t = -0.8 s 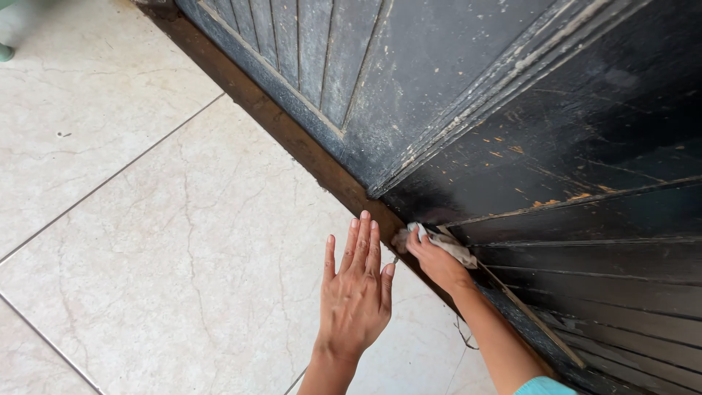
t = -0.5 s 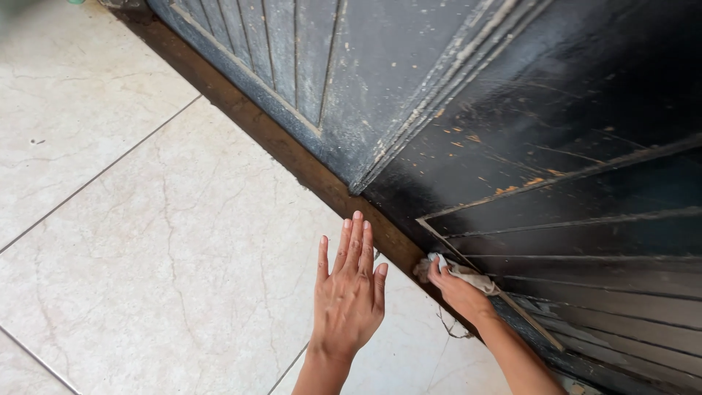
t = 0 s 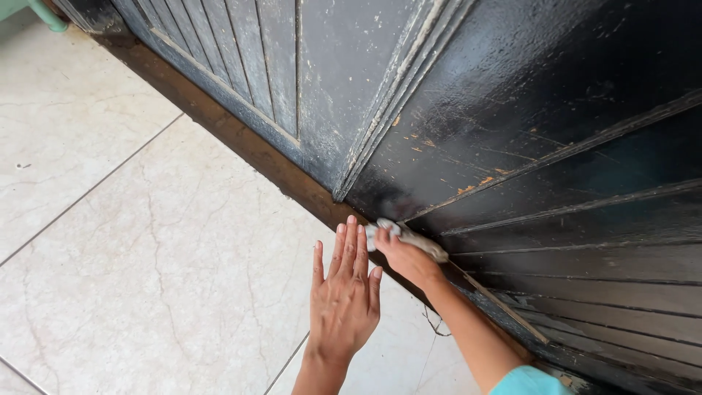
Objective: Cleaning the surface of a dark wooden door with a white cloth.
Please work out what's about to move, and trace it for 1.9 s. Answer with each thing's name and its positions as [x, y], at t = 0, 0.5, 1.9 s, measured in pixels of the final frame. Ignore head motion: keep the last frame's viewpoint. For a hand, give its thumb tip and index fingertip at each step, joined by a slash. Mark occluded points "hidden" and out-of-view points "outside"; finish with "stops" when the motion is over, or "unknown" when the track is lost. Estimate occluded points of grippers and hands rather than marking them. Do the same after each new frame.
dirty white cloth: [406, 237] [458, 285] [461, 297]
left hand: [376, 269]/[357, 228] [389, 271]/[372, 227] [440, 293]/[429, 247]
right hand: [394, 250]/[386, 227] [458, 303]/[448, 280] [440, 322]/[441, 302]

